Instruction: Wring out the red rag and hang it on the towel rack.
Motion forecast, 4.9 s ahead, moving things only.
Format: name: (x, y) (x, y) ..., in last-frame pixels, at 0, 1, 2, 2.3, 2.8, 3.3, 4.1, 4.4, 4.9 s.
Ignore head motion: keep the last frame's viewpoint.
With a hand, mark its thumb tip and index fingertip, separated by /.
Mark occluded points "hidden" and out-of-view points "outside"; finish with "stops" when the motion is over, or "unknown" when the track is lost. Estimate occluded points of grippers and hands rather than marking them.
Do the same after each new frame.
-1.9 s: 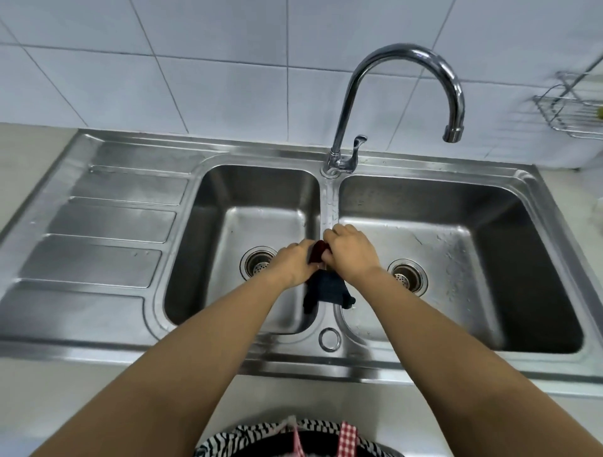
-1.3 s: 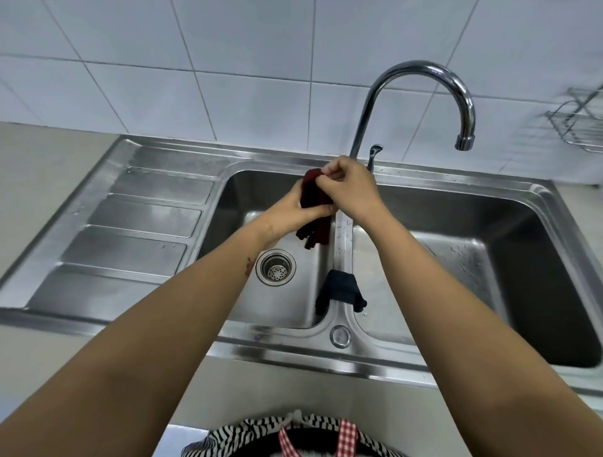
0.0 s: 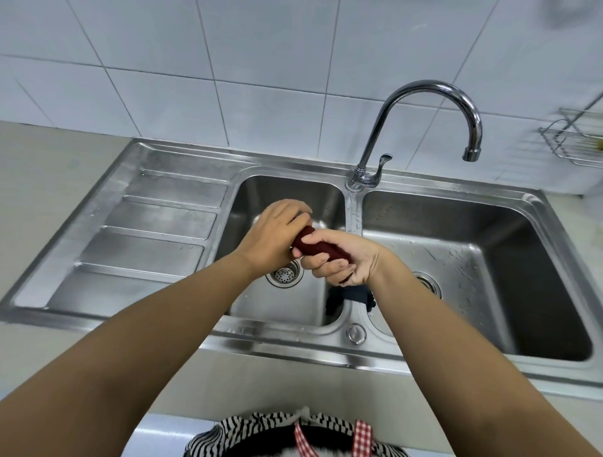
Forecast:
red rag: (318, 247) (297, 236) (288, 216) (288, 230) (300, 231) (296, 235) (287, 222) (279, 222) (297, 221)
left hand: (300, 240)/(307, 225) (306, 258)/(294, 253) (274, 202)/(279, 195) (273, 220)/(274, 215) (296, 252)/(291, 246) (302, 257)/(299, 255) (270, 207)/(281, 201) (273, 205)/(273, 202) (276, 227)/(277, 227)
right hand: (299, 246)/(299, 258) (298, 233)/(305, 228) (273, 236)/(279, 241) (283, 252)/(298, 250) (300, 227)/(312, 221) (302, 236)/(307, 227) (278, 235)/(276, 236) (266, 250)/(279, 250) (303, 220)/(311, 216)

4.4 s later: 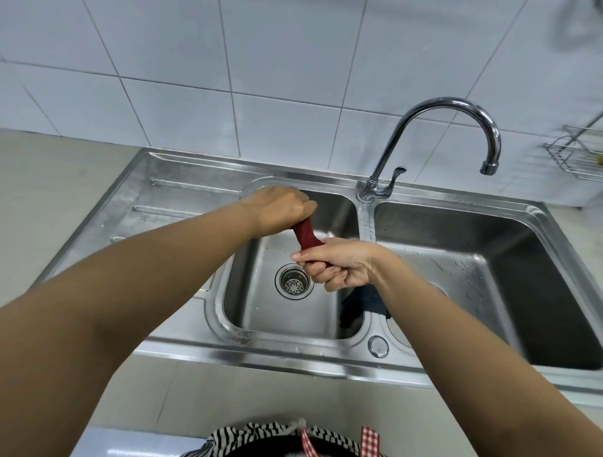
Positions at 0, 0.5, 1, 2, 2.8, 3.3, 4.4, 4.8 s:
red rag: (305, 234) (320, 233) (326, 228) (315, 219) (335, 244) (300, 219) (315, 223) (322, 214)
left hand: (296, 216)/(296, 213) (299, 238)/(299, 239) (336, 250)/(326, 242) (306, 214)/(299, 232) (330, 213)/(323, 208) (294, 175)/(288, 176) (263, 187)/(261, 185) (265, 175)/(266, 168)
right hand: (293, 262)/(307, 262) (324, 231)/(331, 227) (328, 220)/(331, 213) (318, 228)/(328, 210) (317, 186)/(323, 205) (330, 221)/(337, 220) (390, 224)/(384, 217) (401, 191)/(393, 190)

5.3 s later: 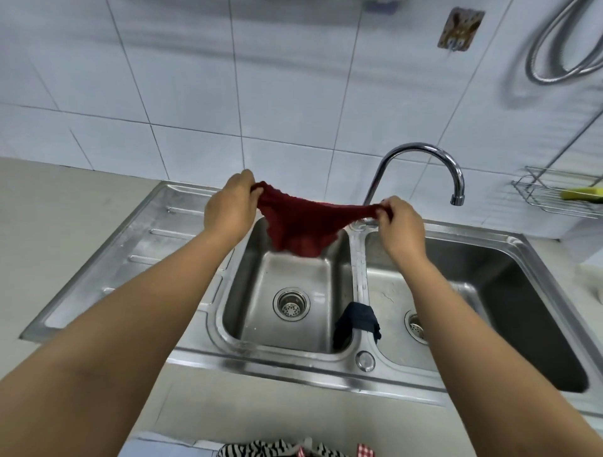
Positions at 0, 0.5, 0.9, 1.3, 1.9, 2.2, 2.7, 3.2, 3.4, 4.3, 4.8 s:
red rag: (306, 222) (309, 235) (298, 220) (253, 202) (189, 62) (170, 18) outside (193, 19) (190, 22) (187, 17) (177, 14)
left hand: (256, 184)/(245, 189) (254, 186)/(236, 194) (233, 162)/(227, 189) (175, 118)/(190, 147) outside outside outside outside outside outside outside
right hand: (385, 209)/(380, 209) (383, 214)/(380, 215) (380, 182)/(385, 188) (333, 149)/(325, 165) (277, 8)/(264, 14) outside outside outside outside outside outside

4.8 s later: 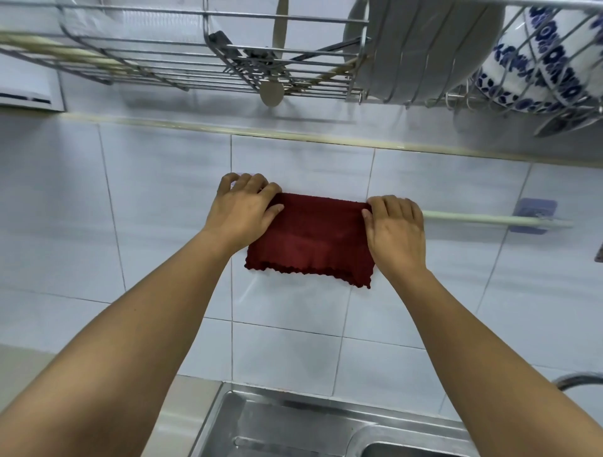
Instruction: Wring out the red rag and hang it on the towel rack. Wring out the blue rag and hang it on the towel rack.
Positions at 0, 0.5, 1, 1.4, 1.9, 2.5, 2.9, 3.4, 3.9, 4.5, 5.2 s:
red rag: (314, 236) (313, 236) (318, 241) (323, 243) (322, 247) (315, 253) (317, 261) outside stops
left hand: (276, 204)/(270, 190) (264, 211)/(261, 186) (261, 217)/(258, 192) (267, 225)/(247, 230) (251, 241)/(255, 244) (238, 251)/(241, 261) (236, 251)/(240, 260) (282, 332)/(275, 347) outside outside outside
right hand: (372, 208)/(376, 207) (378, 221)/(373, 201) (385, 231)/(380, 197) (367, 258)/(390, 253) (369, 271)/(381, 274) (374, 279)/(375, 287) (377, 285)/(375, 287) (387, 374)/(380, 373) outside outside outside

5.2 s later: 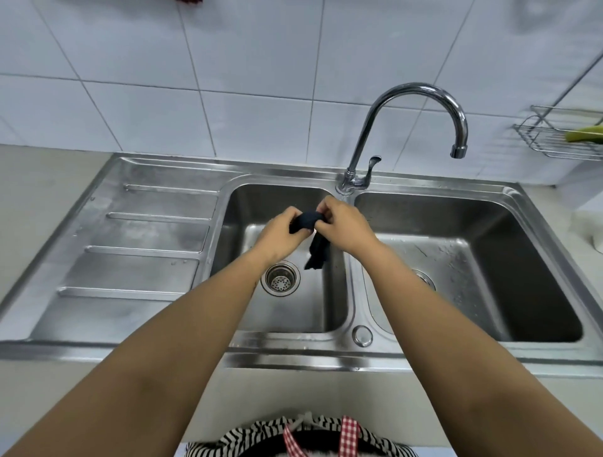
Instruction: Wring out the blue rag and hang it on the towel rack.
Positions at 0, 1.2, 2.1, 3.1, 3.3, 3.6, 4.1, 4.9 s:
dark blue rag: (313, 231) (297, 233) (291, 227) (295, 240) (289, 247) (291, 227) (283, 225) (301, 234)
left hand: (309, 229)/(302, 223) (291, 204)/(298, 220) (276, 221)/(278, 213) (279, 254)/(280, 239) (258, 229)/(269, 215) (261, 211)/(269, 199) (267, 217)/(267, 207) (313, 258)/(299, 253)
right hand: (317, 223)/(317, 215) (278, 228)/(279, 248) (297, 250)/(309, 249) (295, 251)/(304, 244) (279, 241)/(279, 253) (277, 232)/(276, 236) (273, 245)/(293, 246) (302, 228)/(306, 223)

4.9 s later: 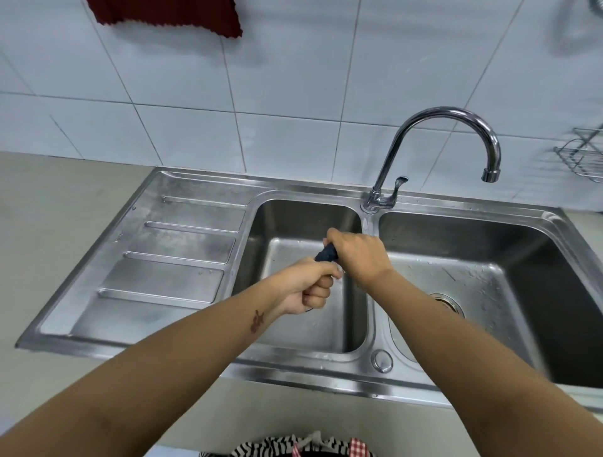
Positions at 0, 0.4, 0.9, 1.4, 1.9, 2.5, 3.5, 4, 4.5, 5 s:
dark blue rag: (327, 253) (317, 263) (323, 250) (312, 246) (330, 251) (335, 241) (325, 229) (334, 241) (315, 243) (336, 228)
left hand: (338, 278)/(324, 272) (311, 277)/(306, 274) (300, 235)/(306, 229) (304, 227)/(306, 222) (326, 272)/(319, 266) (345, 272)/(331, 260) (325, 239)/(316, 237) (327, 218)/(323, 216) (324, 207)/(318, 207) (321, 205)/(323, 203)
right hand: (329, 247)/(332, 243) (324, 269)/(329, 263) (312, 250)/(302, 255) (298, 273)/(312, 276) (338, 245)/(343, 243) (338, 237)/(341, 233) (339, 218)/(351, 227) (330, 209)/(342, 213) (320, 220)/(322, 223) (350, 208)/(340, 205)

